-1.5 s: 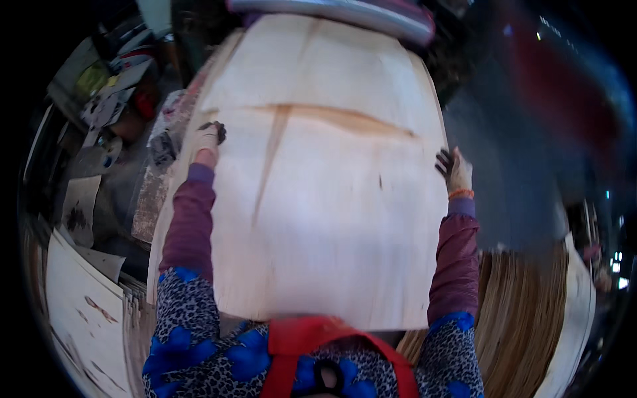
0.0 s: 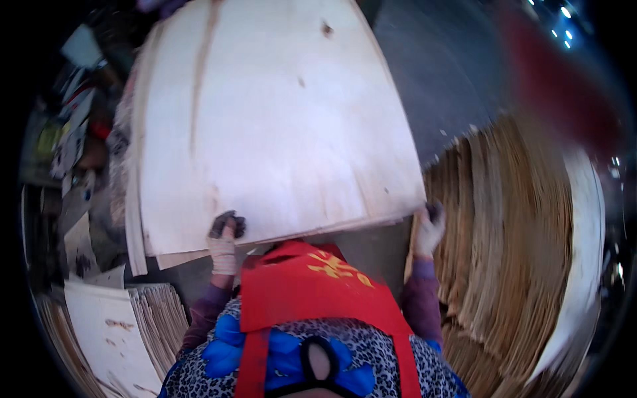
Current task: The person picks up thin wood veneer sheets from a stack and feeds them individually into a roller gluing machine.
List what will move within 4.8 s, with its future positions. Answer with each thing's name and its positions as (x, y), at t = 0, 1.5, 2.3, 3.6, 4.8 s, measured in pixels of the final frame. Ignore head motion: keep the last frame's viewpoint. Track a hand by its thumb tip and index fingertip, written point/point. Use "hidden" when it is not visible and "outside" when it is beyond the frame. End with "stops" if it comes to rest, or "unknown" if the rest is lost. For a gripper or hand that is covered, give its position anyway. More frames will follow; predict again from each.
pale veneer sheet with streak and knot: (279, 114) (223, 43) (212, 9) hidden hidden
pale veneer sheet with small knots: hidden (261, 177) (284, 127) (235, 94) (204, 19)
pale veneer sheet with central brown stripe: hidden hidden hidden (298, 226) (277, 124)
left hand: (231, 219)/(233, 213) (147, 128)/(146, 138) (230, 175)/(236, 174) (197, 215)/(201, 221) (213, 153)/(217, 150)
right hand: (425, 209)/(435, 201) (379, 84)/(374, 89) (439, 219)/(441, 213) (409, 169)/(411, 167) (439, 195)/(440, 189)

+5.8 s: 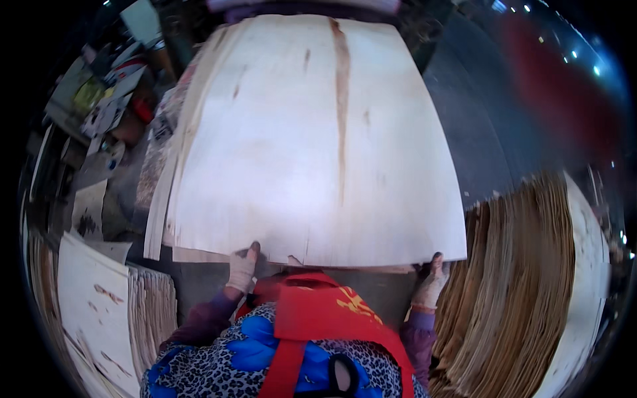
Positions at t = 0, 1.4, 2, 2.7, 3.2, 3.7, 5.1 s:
pale veneer sheet with central brown stripe: (314, 139) (280, 79) (260, 45) hidden hidden hidden hidden
striped pale veneer sheet with notched edge: hidden (296, 212) (317, 169) (311, 143) (283, 145) (273, 101) (289, 8)
bunch of narrow veneer strips: hidden hidden hidden hidden hidden (306, 228) (308, 111)
left hand: (256, 246)/(259, 256) (207, 134)/(206, 139) (226, 176)/(228, 171) (246, 252)/(255, 265) (233, 259)/(236, 266) (210, 186)/(214, 197) (303, 173)/(294, 166)
right hand: (443, 254)/(442, 248) (383, 143)/(379, 149) (461, 252)/(460, 250) (442, 245)/(446, 238) (423, 252)/(428, 244) (397, 187)/(402, 184) (345, 188)/(353, 181)

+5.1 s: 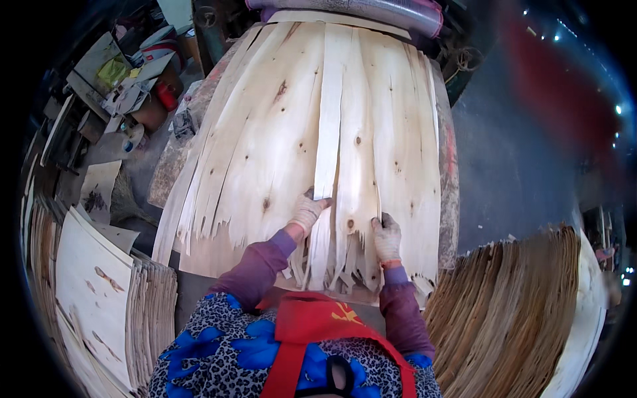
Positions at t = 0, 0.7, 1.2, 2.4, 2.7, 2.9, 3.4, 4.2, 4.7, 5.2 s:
bunch of narrow veneer strips: (343, 134) (313, 116) (321, 65) hidden hidden hidden hidden hidden hidden hidden
knotty veneer sheet with frayed edge: (294, 154) (294, 154) (294, 154) (327, 183) (316, 173) (308, 169) (310, 158) (316, 141) (316, 137) (320, 155)
left hand: (331, 199)/(322, 190) (276, 192)/(276, 188) (280, 94)/(275, 94) (188, 187)/(184, 180) (188, 185)/(185, 184) (197, 180)/(192, 174) (227, 143)/(217, 132) (213, 128)/(204, 121) (208, 167)/(203, 158) (219, 113)/(216, 112)
right hand: (372, 221)/(380, 214) (334, 201)/(332, 198) (335, 102)/(343, 104) (441, 283)/(447, 269) (444, 260)/(441, 257) (451, 255)/(449, 254) (474, 241)/(474, 242) (451, 238)/(450, 233) (457, 241)/(454, 239) (440, 235)/(439, 233)

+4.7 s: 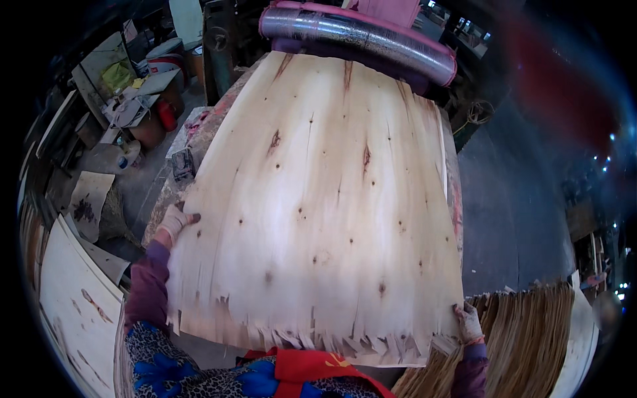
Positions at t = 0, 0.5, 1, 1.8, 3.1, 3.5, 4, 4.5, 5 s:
knotty veneer sheet with frayed edge: (318, 199) (321, 216) (314, 203) hidden hidden hidden hidden hidden hidden
plain pinkish veneer sheet: (214, 330) (214, 330) (214, 330) (345, 357) (295, 320) (292, 325) (311, 290) (312, 254) (334, 203)
left hand: (199, 217)/(194, 205) (213, 158)/(210, 156) (202, 241)/(189, 221) outside (230, 372)/(226, 368) (200, 366)/(203, 359) (197, 331)/(192, 326) (200, 287)/(195, 285) (213, 243)/(212, 241)
right hand: (457, 306)/(453, 303) (439, 296)/(438, 293) (429, 255)/(431, 256) outside (406, 395)/(405, 386) outside/(412, 389) (411, 378)/(407, 367) (415, 343)/(415, 335) (431, 313)/(430, 308)

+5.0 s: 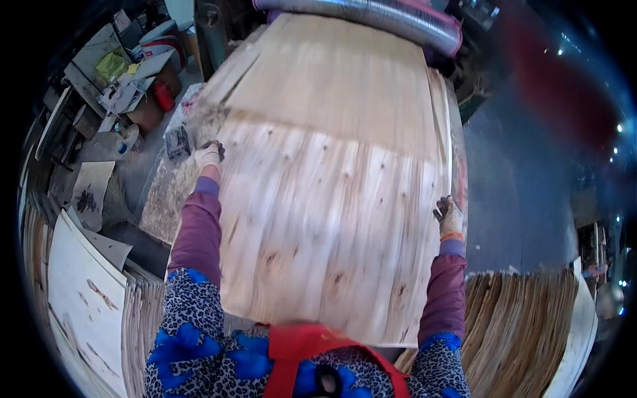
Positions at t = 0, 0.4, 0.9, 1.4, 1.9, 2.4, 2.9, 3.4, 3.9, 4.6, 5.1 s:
veneer sheet with rows of brown knots: (323, 224) (323, 224) (343, 224) (347, 215) (336, 165) (347, 134) (333, 95) hidden hidden hidden hidden
veneer sheet with white patches and dark slits: hidden hidden hidden hidden (332, 315) (332, 315) (352, 243) (352, 228) (339, 211) (341, 135) (347, 112)
left hand: (215, 142)/(215, 142) (203, 227)/(203, 220) (284, 290)/(286, 283) (295, 333)/(295, 303) (303, 266)/(314, 245) (311, 190)/(321, 173) (340, 196)/(347, 170) (296, 317)/(293, 320) (287, 303)/(302, 310) (307, 206)/(314, 210) (335, 172)/(342, 171)
right hand: (449, 199)/(446, 198) (448, 325)/(447, 318) (427, 342)/(438, 334) (445, 341)/(446, 330) (444, 274)/(443, 271) (441, 312)/(437, 305) (429, 353)/(436, 347) (418, 352)/(422, 343) (442, 331)/(440, 326) (455, 302)/(453, 293) (431, 351)/(439, 345)

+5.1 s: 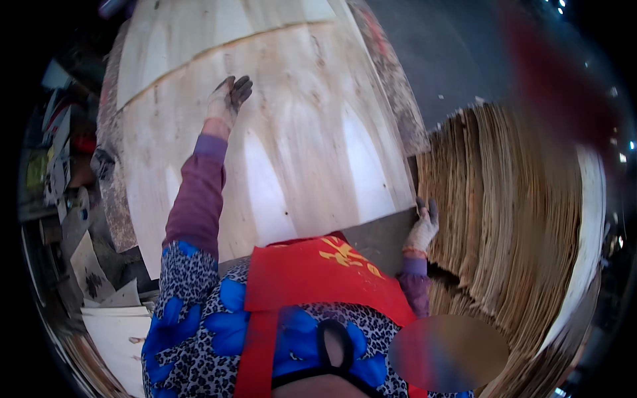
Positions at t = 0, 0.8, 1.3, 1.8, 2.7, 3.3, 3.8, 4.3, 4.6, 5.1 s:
veneer sheet with white pointed patches: (279, 144) (359, 79) (266, 89) (222, 83) (212, 33) hidden hidden hidden hidden hidden
veneer sheet with narrow white patches: hidden hidden hidden (269, 153) (269, 153) (269, 153) (268, 140) (247, 112) (234, 83) (229, 81)
small brown veneer scrap: hidden hidden hidden hidden (309, 170) (386, 293) hidden hidden hidden hidden
left hand: (227, 81)/(236, 77) (304, 164)/(307, 166) (246, 236)/(260, 230) (244, 199)/(252, 195) (259, 97)/(250, 89) (368, 285)/(373, 275) (347, 275)/(350, 259) (263, 247)/(282, 235) (255, 194)/(265, 188) (250, 187)/(258, 183)
right hand: (424, 208)/(431, 199) (393, 187)/(390, 197) (396, 206)/(387, 212) (406, 139)/(402, 142) (425, 208)/(420, 200) (433, 232)/(432, 226) (407, 227)/(414, 225) (436, 200)/(430, 191) (423, 138)/(421, 130) (396, 175)/(387, 169)

